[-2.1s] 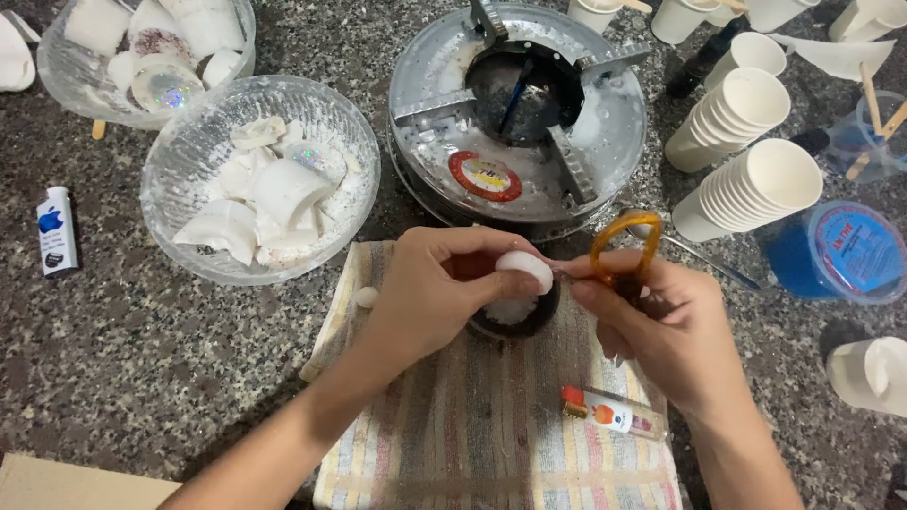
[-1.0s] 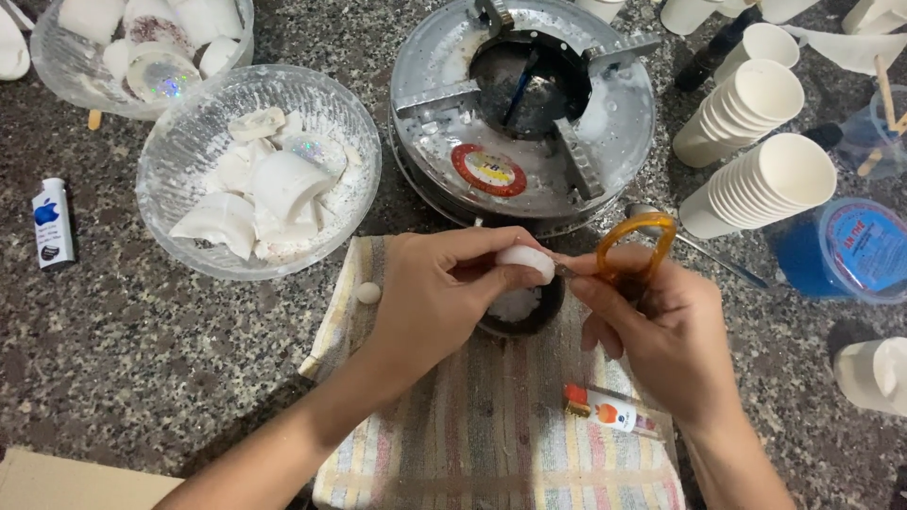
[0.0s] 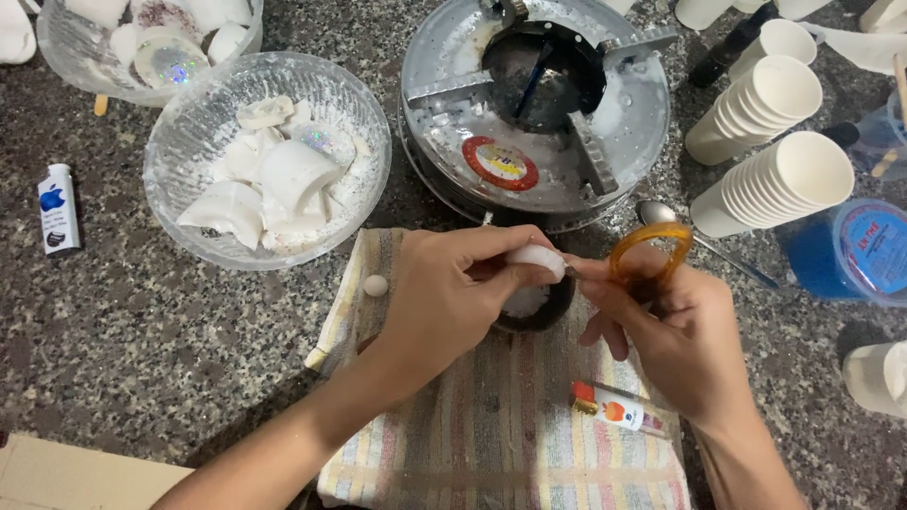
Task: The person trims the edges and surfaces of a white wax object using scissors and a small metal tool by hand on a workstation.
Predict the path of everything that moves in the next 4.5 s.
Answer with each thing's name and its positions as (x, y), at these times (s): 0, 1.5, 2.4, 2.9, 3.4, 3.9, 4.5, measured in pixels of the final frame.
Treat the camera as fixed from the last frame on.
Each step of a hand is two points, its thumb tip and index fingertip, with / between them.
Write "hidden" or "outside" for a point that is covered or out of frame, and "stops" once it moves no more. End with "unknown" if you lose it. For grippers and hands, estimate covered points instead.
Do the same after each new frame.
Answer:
small white wax disc: (536, 261) (537, 262) (539, 259) (539, 238) (511, 245) (482, 243) (479, 231)
orange-handled scissors: (646, 286) (646, 287) (650, 279) (601, 295) (633, 288) (566, 387) (636, 334)
left hand: (551, 271)/(548, 259) (538, 261)/(547, 247) (535, 249)/(547, 249) (545, 238)/(549, 230) (535, 253)/(538, 248) (499, 256)/(499, 236) (498, 242)/(491, 224)
right hand: (590, 283)/(577, 276) (585, 289)/(571, 281) (588, 288)/(571, 278) (551, 326)/(538, 310) (588, 294)/(581, 284) (516, 383)/(504, 379) (551, 296)/(574, 302)

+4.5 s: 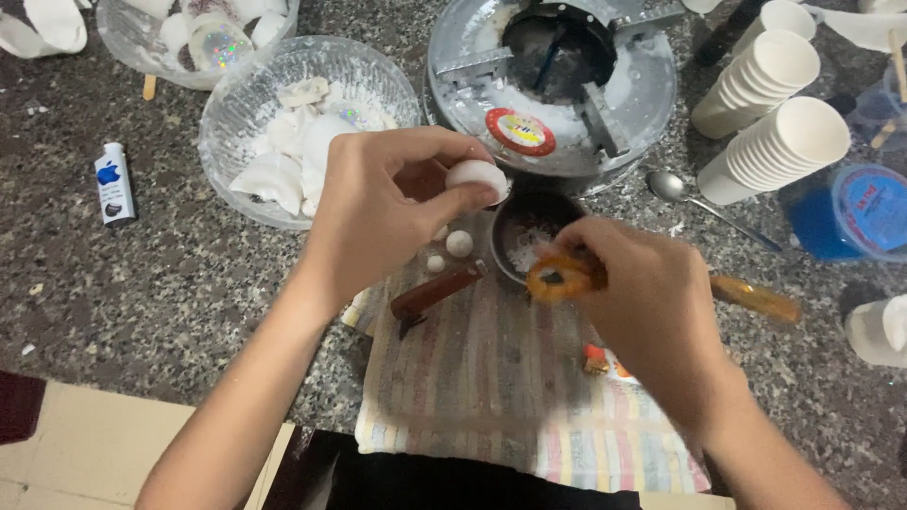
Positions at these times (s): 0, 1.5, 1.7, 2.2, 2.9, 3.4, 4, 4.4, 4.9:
small white wax disc: (478, 181) (518, 229) (520, 227) (551, 230) (554, 232) (545, 237) stops
orange-handled scissors: (624, 280) (633, 241) (673, 243) (697, 269) (624, 304) (614, 306) stops
left hand: (495, 192)/(488, 174) (520, 234)/(532, 228) (532, 233)/(533, 220) (562, 241)/(558, 220) (555, 237)/(552, 224) (554, 244)/(545, 228) stops
right hand: (546, 249)/(567, 255) (553, 246)/(541, 205) (613, 233)/(606, 189) (650, 226)/(643, 221) (598, 254)/(567, 206) (582, 255)/(552, 209) (585, 258)/(553, 211) (581, 257)/(547, 213) (586, 263)/(578, 261)

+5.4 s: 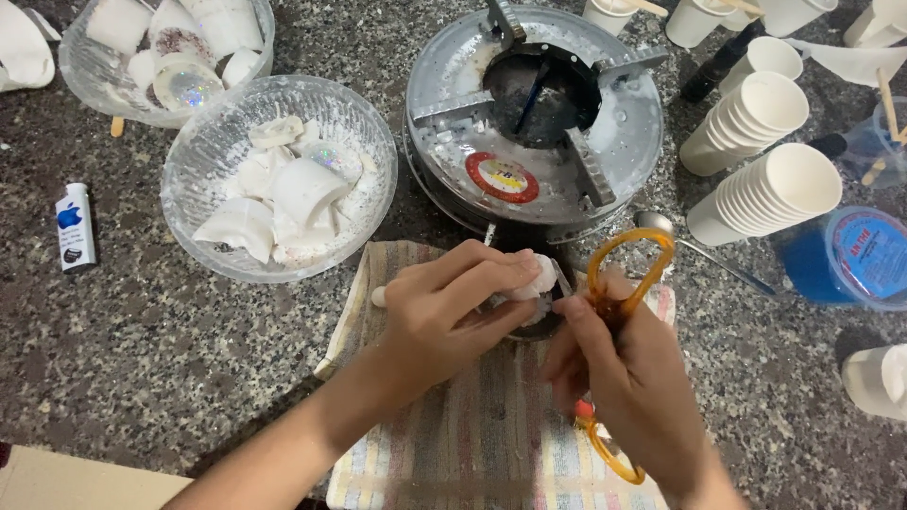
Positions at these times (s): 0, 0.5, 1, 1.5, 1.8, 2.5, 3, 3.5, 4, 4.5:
right hand: (570, 300)/(567, 328) (564, 301)/(565, 341) (563, 303)/(553, 351) (568, 301)/(580, 386) (567, 299)/(586, 382) (570, 302)/(587, 381) (566, 307)/(582, 359) (571, 300)/(592, 370) (567, 298)/(582, 383) (563, 299)/(584, 367)

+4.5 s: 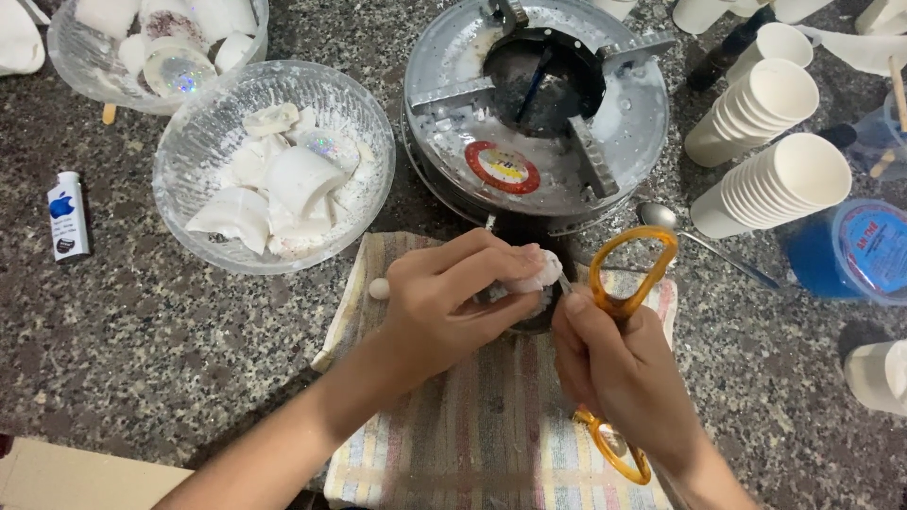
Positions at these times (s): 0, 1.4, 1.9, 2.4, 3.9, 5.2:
right hand: (567, 290)/(587, 358) (571, 276)/(595, 370) (575, 280)/(598, 372) (576, 287)/(592, 353) (566, 293)/(587, 359) (568, 290)/(584, 356)

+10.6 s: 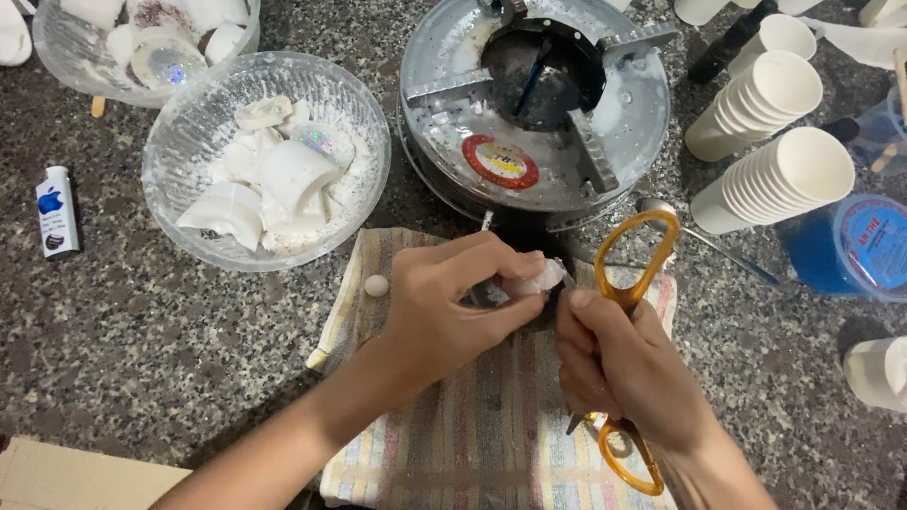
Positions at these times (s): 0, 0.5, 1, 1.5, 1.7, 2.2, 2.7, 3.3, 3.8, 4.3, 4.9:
small white wax disc: (540, 278) (543, 275) (545, 274) (543, 275) (542, 275) (540, 276) (534, 274) (537, 273) (532, 269) (522, 263) (529, 275)
right hand: (569, 286)/(591, 349) (567, 289)/(587, 346) (567, 292)/(584, 350) (574, 283)/(591, 343) (570, 284)/(590, 346) (567, 283)/(590, 342) (561, 283)/(584, 342) (561, 281)/(580, 339) (561, 277)/(579, 338) (564, 283)/(546, 307) (555, 290)/(553, 348)

